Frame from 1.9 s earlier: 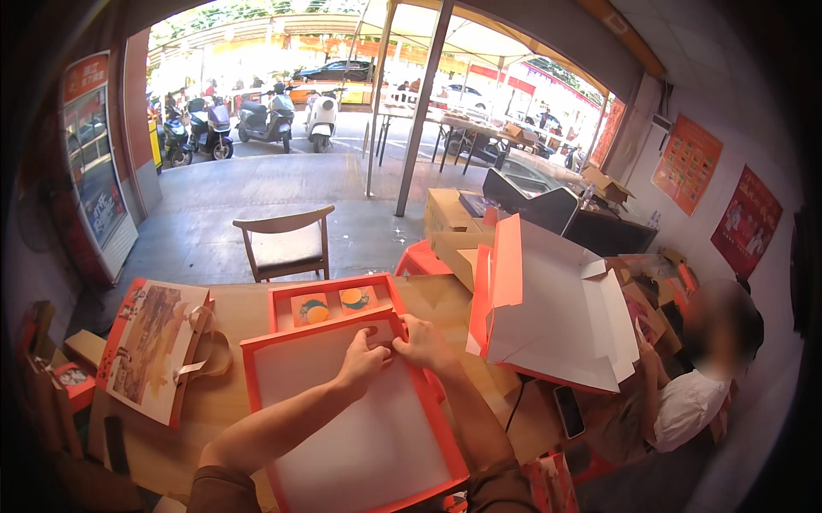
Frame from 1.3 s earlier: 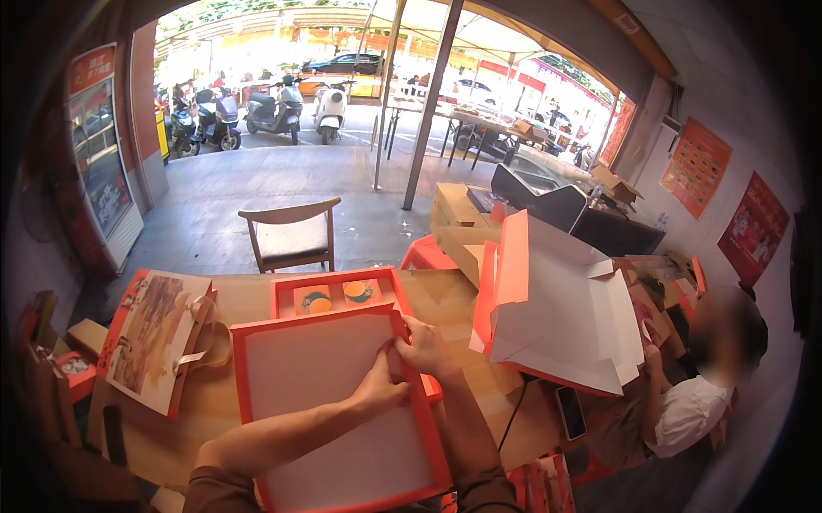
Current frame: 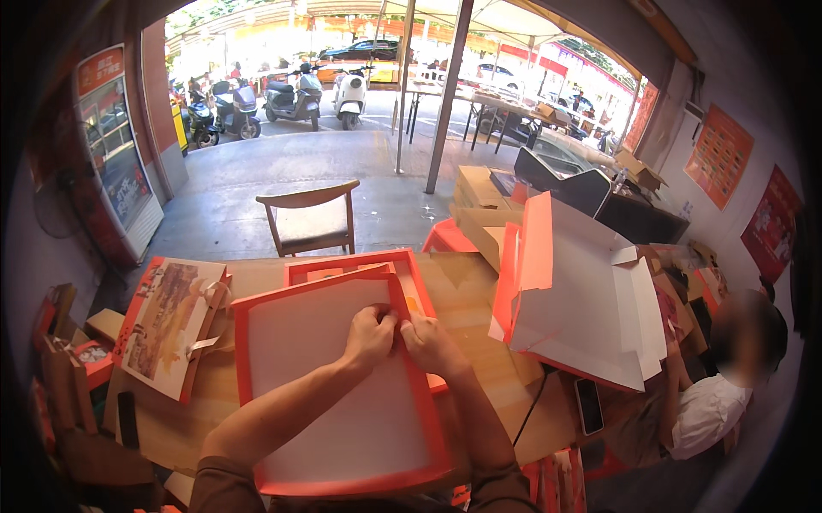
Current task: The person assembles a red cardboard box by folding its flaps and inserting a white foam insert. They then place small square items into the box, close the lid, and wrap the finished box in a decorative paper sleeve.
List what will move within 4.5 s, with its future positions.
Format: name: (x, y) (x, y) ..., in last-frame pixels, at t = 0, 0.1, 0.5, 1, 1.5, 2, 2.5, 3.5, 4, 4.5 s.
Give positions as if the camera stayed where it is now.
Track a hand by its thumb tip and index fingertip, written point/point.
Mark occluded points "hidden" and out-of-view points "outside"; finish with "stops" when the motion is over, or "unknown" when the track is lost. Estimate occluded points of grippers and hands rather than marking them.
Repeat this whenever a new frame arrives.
red box lid with illustrated top and white interior: (337, 382) (338, 388) (335, 394) (327, 404) (339, 414) (340, 415) (340, 415) (338, 405) (335, 405) (342, 409)
left hand: (393, 314)/(401, 318) (392, 312)/(400, 319) (395, 319)/(405, 326) (383, 339)/(375, 335) (357, 328)/(360, 324) (358, 332)/(363, 325) (362, 334)/(360, 330) (267, 324)/(264, 315) (277, 313)/(277, 309) (281, 315)/(280, 315)
right hand: (406, 325)/(407, 330) (405, 325)/(407, 333) (408, 327)/(408, 332) (401, 330)/(408, 332) (401, 337)/(408, 331) (401, 322)/(400, 312) (386, 327)/(389, 312) (393, 330)/(387, 320) (384, 330)/(382, 321) (388, 333)/(388, 330)

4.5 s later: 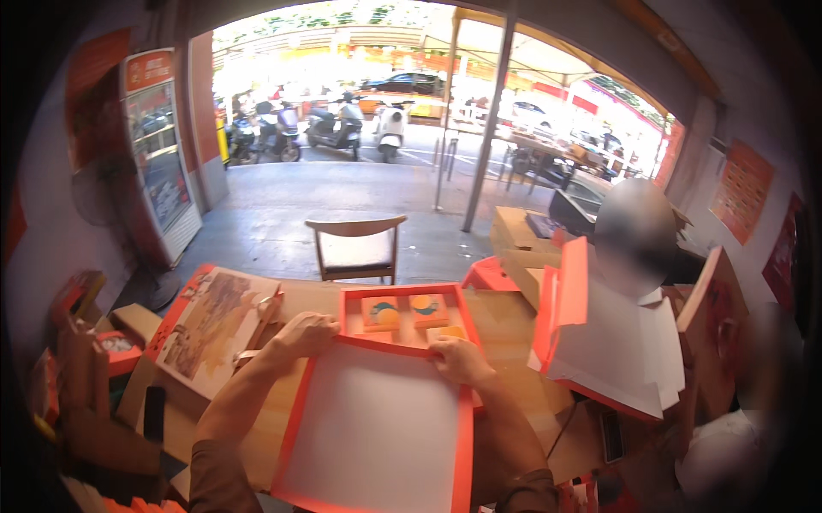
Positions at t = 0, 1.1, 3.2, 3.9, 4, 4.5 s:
red box lid with illustrated top and white interior: (380, 427) (396, 400) (383, 417) (391, 241) (397, 265) (402, 347)
left hand: (328, 335)/(326, 335) (311, 341)/(313, 339) (321, 349)/(320, 337) (326, 337)/(327, 336) (313, 334)/(320, 328) (335, 384)/(329, 363)
right hand: (430, 359)/(430, 356) (448, 352)/(442, 347) (467, 348)/(458, 350) (506, 321)/(483, 310) (502, 327)/(485, 313) (495, 368)/(485, 363)

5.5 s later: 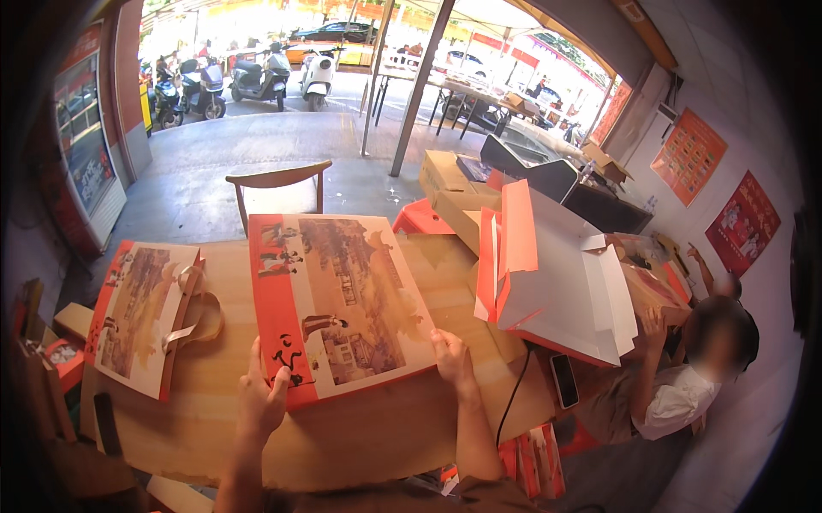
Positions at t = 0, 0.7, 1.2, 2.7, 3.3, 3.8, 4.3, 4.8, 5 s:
red box lid with illustrated top and white interior: (337, 301) (336, 299) (335, 300) (346, 344) (347, 342) (351, 345) (349, 344) (346, 345) (339, 344)
left hand: (283, 369)/(260, 334) (276, 381)/(263, 352) (272, 368)/(256, 350) (266, 286)/(275, 275) (267, 299)/(277, 291) (269, 301)/(279, 297) (265, 302)/(272, 306) (275, 311)/(271, 317) (274, 312)/(270, 312)
right hand: (436, 329)/(437, 343) (428, 328)/(428, 335) (426, 332)/(427, 323) (417, 287)/(412, 305) (410, 296)/(414, 314) (412, 294)/(396, 300) (412, 292)/(398, 303) (403, 293)/(393, 295) (396, 302)/(389, 298)

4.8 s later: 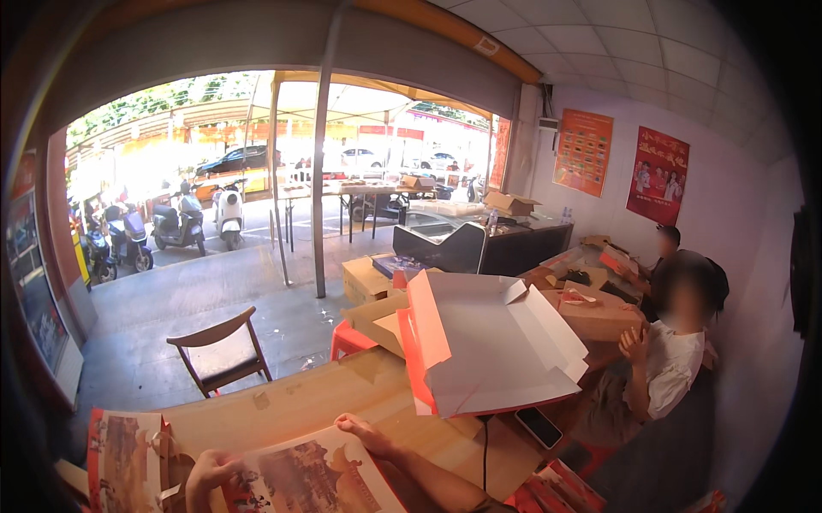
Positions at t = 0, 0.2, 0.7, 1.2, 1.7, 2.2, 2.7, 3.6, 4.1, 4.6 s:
red box lid with illustrated top and white interior: (308, 480) (302, 480) (324, 453) (289, 424) (256, 439) (267, 445) (283, 438) (277, 442) (271, 440) (265, 442)
left hand: (239, 465)/(238, 470) (238, 466)/(236, 466) outside/(269, 478) (310, 472)/(314, 451) (240, 477)/(232, 447) (299, 475)/(291, 430) (322, 462)/(313, 403) (330, 410)/(326, 404) (330, 414)/(331, 409) (322, 408)/(321, 404)
right hand: (340, 424)/(334, 427) (334, 434)/(330, 431) (380, 393)/(376, 394) (366, 396)/(364, 391) (327, 470)/(338, 395) (320, 483)/(336, 413) (330, 459)/(355, 391) (354, 463)/(371, 387) (342, 468)/(369, 385) (336, 461)/(353, 383)

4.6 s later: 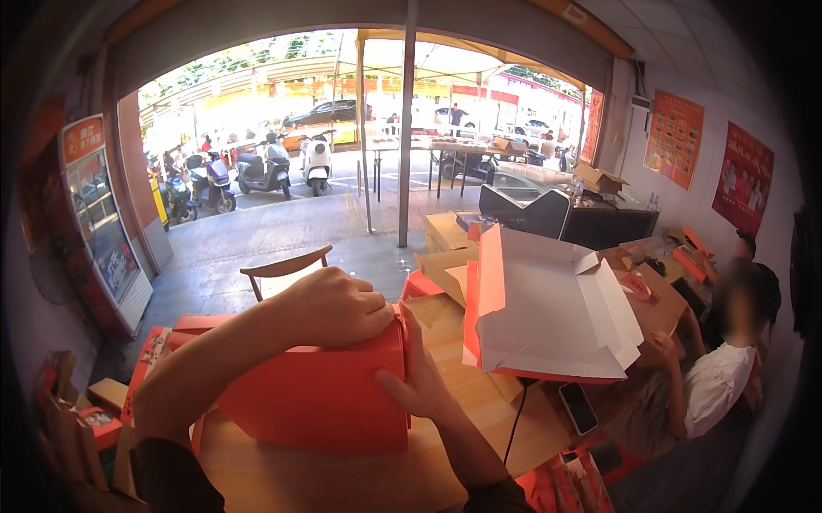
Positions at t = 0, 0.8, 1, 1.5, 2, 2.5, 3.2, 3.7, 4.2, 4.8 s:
red box lid with illustrated top and white interior: (308, 341) (305, 344) (305, 344) (300, 337) (339, 340) (309, 351) (324, 381) (321, 379) (338, 379) (343, 388)
left hand: (369, 318)/(370, 313) (373, 305)/(377, 295) (370, 301)/(370, 296) (362, 298)/(351, 298) (355, 371)/(370, 313) (269, 402)/(269, 358) (289, 439)/(269, 408) (274, 379)/(254, 345) (287, 371)/(266, 357) (301, 397)/(285, 367)
right hand: (370, 374)/(406, 302) (364, 363)/(397, 325) (365, 361)/(395, 329) (363, 360)/(388, 320) (362, 369)/(385, 309) (394, 380)/(400, 325) (381, 373)/(394, 344) (363, 393)/(377, 350) (380, 370)/(399, 330) (381, 360)/(400, 334)

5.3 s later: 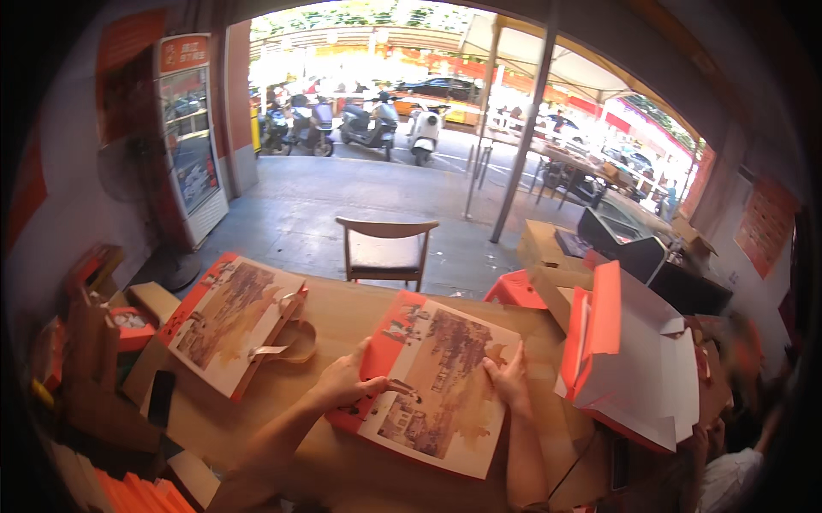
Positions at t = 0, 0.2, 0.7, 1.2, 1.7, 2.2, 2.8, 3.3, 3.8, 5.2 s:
red box lid with illustrated top and white interior: (430, 382) (427, 378) (422, 364) (417, 357) (419, 357) (419, 356) (420, 364) (420, 364) (419, 363) (396, 397)
illustrated paper gift bag with handles: (232, 322) (232, 322) (232, 322) (232, 322) (232, 322) (232, 322) (232, 322) (232, 322) (235, 321) (276, 317)
left hand: (383, 383)/(366, 344) (365, 378)/(358, 352) (348, 350)/(352, 329) (341, 345)/(346, 330) (341, 348)/(347, 333) (342, 350)/(347, 332) (328, 362)/(327, 341) (244, 370)/(242, 358) (246, 364)/(245, 357) (280, 379)/(275, 343)
right hand: (481, 358)/(505, 341) (480, 362)/(492, 347) (485, 360)/(474, 353) (476, 370)/(470, 351) (475, 371)/(469, 352) (477, 371)/(469, 354) (478, 367)/(464, 360) (477, 369)/(463, 362) (478, 368)/(464, 364) (480, 386)/(461, 379)

